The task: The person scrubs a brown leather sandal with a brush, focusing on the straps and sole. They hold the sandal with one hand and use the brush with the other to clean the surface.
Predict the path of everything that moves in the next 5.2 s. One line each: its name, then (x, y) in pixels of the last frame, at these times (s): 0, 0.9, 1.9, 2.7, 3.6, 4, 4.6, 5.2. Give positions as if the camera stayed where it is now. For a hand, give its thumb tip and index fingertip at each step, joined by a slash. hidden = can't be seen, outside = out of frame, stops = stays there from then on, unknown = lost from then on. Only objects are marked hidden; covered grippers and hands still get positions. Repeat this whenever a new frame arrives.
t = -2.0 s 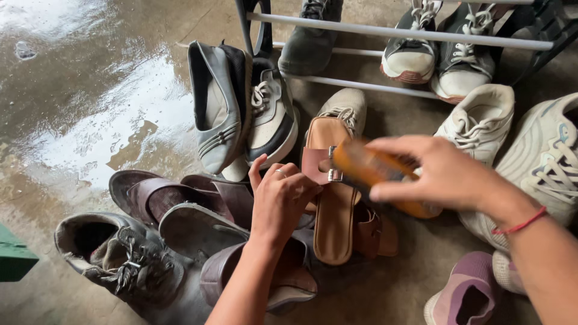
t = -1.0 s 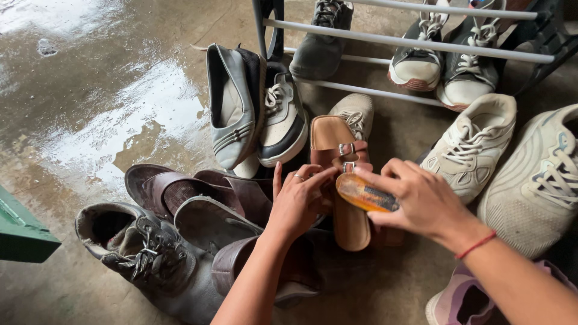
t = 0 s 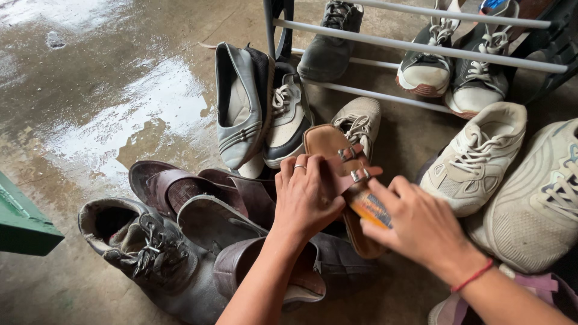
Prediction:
brown leather sandal with two buckles: (345, 185) (348, 193) (408, 122) (344, 221) (343, 221) (349, 231) (337, 221) (334, 205)
orange wooden shoe brush: (375, 212) (430, 229) (533, 149) (400, 185) (386, 187) (401, 177) (365, 241) (362, 229)
left hand: (338, 200)/(319, 161) (336, 206)/(325, 156) (394, 141)/(400, 120) (333, 223)/(316, 182) (333, 196)/(322, 191) (341, 229)/(330, 178) (298, 203)/(323, 161) (303, 199)/(320, 163)
right hand: (367, 225)/(371, 182) (394, 220)/(398, 194) (526, 128)/(548, 104) (386, 180)/(394, 136) (369, 187)/(379, 142) (386, 182)/(400, 138) (356, 259)/(361, 218) (354, 248)/(370, 206)

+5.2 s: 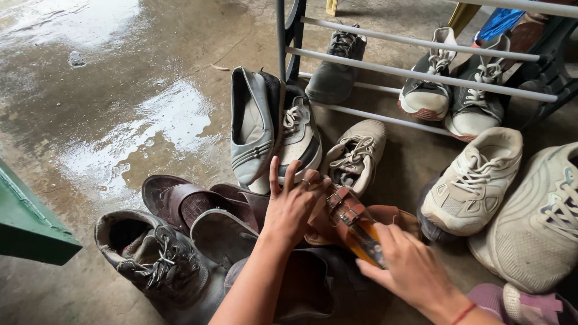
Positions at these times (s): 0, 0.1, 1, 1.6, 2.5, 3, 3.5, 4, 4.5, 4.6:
brown leather sandal with two buckles: (341, 221) (341, 221) (340, 221) (342, 221) (362, 219) (354, 228) (355, 233) (349, 231) (351, 230) (342, 234)
orange wooden shoe brush: (368, 246) (366, 245) (358, 249) (372, 244) (435, 184) (400, 198) (379, 204) (379, 202) (382, 202) (365, 218)
left hand: (311, 214)/(328, 179) (320, 201)/(332, 178) (307, 224)/(326, 177) (304, 210)/(325, 176) (338, 246)/(320, 197) (346, 213)/(346, 205) stops
right hand: (361, 264)/(376, 223) (356, 263)/(371, 226) (347, 261)/(368, 236) (366, 261)/(376, 227) (438, 196)/(440, 183) (390, 206)/(405, 198) (386, 222)/(380, 180) (377, 218)/(377, 178) (377, 227)/(382, 171) (371, 239)/(365, 184)

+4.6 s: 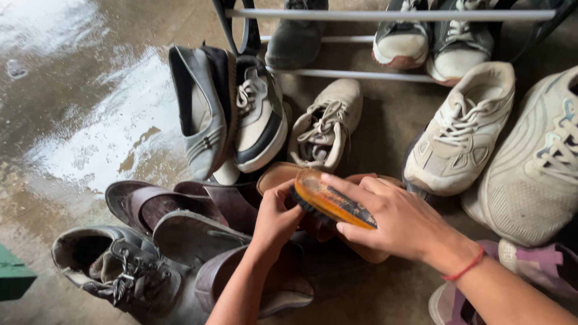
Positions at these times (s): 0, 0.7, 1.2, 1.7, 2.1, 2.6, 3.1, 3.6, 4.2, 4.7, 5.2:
brown leather sandal with two buckles: (318, 221) (326, 212) (328, 215) (330, 218) (340, 232) (339, 233) (335, 233) (336, 234) (340, 231) (349, 236) (347, 229)
orange wooden shoe brush: (334, 202) (376, 183) (369, 193) (354, 188) (374, 178) (398, 243) (399, 244) (406, 224) (375, 193) (354, 190) (362, 189)
left hand: (314, 199)/(318, 188) (317, 196)/(317, 186) (319, 205)/(321, 190) (326, 213)/(328, 195) (335, 209)/(333, 214) (324, 219)/(314, 229) (326, 217)/(323, 222) (316, 219)/(315, 229) (326, 221)/(320, 226) (345, 230)/(343, 206) (345, 223)/(335, 198)
right hand: (342, 225)/(330, 164) (367, 201)/(369, 149) (358, 209)/(375, 184) (355, 208)/(356, 160) (378, 182)/(366, 149) (396, 270)/(402, 232) (391, 267)/(395, 232) (399, 247)/(413, 212) (371, 222)/(384, 191) (350, 215)/(355, 166) (355, 210)/(367, 166)

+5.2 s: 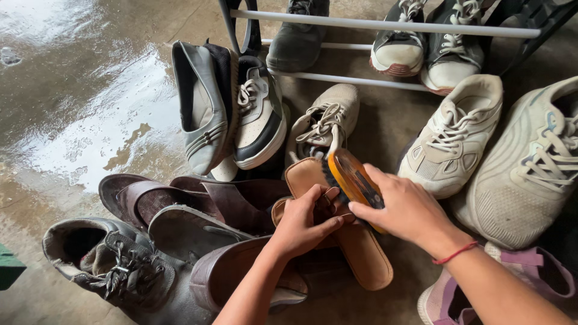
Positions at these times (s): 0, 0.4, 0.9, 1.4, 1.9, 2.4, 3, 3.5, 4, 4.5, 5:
brown leather sandal with two buckles: (343, 226) (346, 227) (339, 224) (321, 228) (305, 216) (311, 195) (327, 207) (328, 207) (335, 215) (315, 234) (327, 231)
orange wooden shoe brush: (359, 188) (369, 203) (381, 217) (389, 184) (337, 211) (339, 206) (402, 219) (411, 239) (412, 215) (367, 200) (380, 219)
left hand: (342, 220)/(332, 196) (341, 219)/(335, 196) (332, 199)/(332, 195) (314, 192)/(317, 198) (269, 174)/(315, 183) (256, 169)/(313, 176) (263, 172)/(310, 176) (270, 173)/(308, 178) (331, 227)/(317, 209) (308, 205)/(314, 212) (310, 243)/(301, 236)
right hand: (351, 207)/(363, 166) (365, 224)/(377, 194) (374, 232)/(380, 205) (378, 206)/(394, 168) (337, 234)/(336, 171) (349, 229)/(339, 178) (381, 233)/(392, 204) (393, 246)/(418, 226) (389, 217)/(422, 207) (379, 224)/(361, 166) (397, 242)/(370, 198)

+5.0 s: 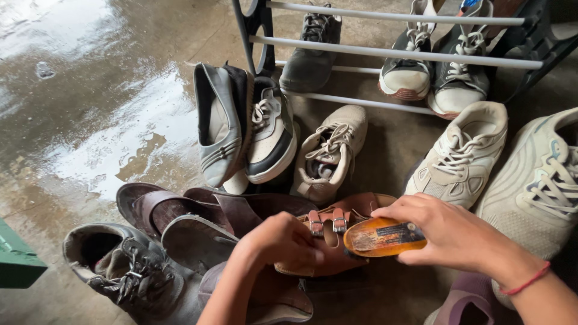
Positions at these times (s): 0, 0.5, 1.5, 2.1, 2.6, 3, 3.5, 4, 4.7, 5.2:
brown leather sandal with two buckles: (332, 246) (337, 216) (317, 212) (351, 199) (333, 210) (340, 210) stops
orange wooden shoe brush: (385, 237) (426, 183) (362, 215) (337, 232) (385, 227) (403, 223) (398, 220) (412, 219) (417, 220) (447, 207)
left hand: (315, 256)/(307, 249) (319, 205)/(317, 213) (304, 194)/(304, 204) (304, 192)/(304, 199) (306, 191)/(304, 198) (307, 190)/(305, 200) (308, 191)/(307, 198) (309, 190)/(307, 199) (308, 191)/(308, 199) (304, 189)/(303, 200)
right hand: (401, 260)/(375, 215) (406, 190)/(425, 136) (348, 220)/(363, 154) (327, 248)/(336, 178) (368, 229)/(394, 173) (383, 226)/(408, 170) (378, 226)/(405, 176) (389, 223)/(430, 190) (399, 221)/(429, 191) (420, 200)/(466, 185)

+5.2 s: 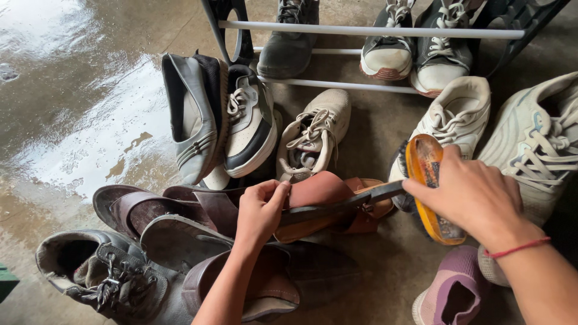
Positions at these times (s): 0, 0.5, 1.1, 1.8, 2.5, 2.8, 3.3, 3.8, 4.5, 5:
brown leather sandal with two buckles: (327, 200) (326, 200) (326, 199) (326, 199) (326, 200) (322, 201) (324, 198) (308, 199) (298, 212) (305, 191)
orange wooden shoe brush: (432, 190) (424, 199) (419, 198) (393, 206) (422, 196) (386, 204) (385, 201) (345, 180) (323, 198) (326, 204)
right hand: (404, 184)/(452, 166) (396, 190)/(431, 168) (394, 193)/(423, 167) (376, 205)/(402, 167) (395, 185)/(426, 163) (365, 204)/(396, 167) (365, 201)/(392, 165) (342, 205)/(332, 143) (343, 219)/(308, 175) (337, 231)/(307, 181)

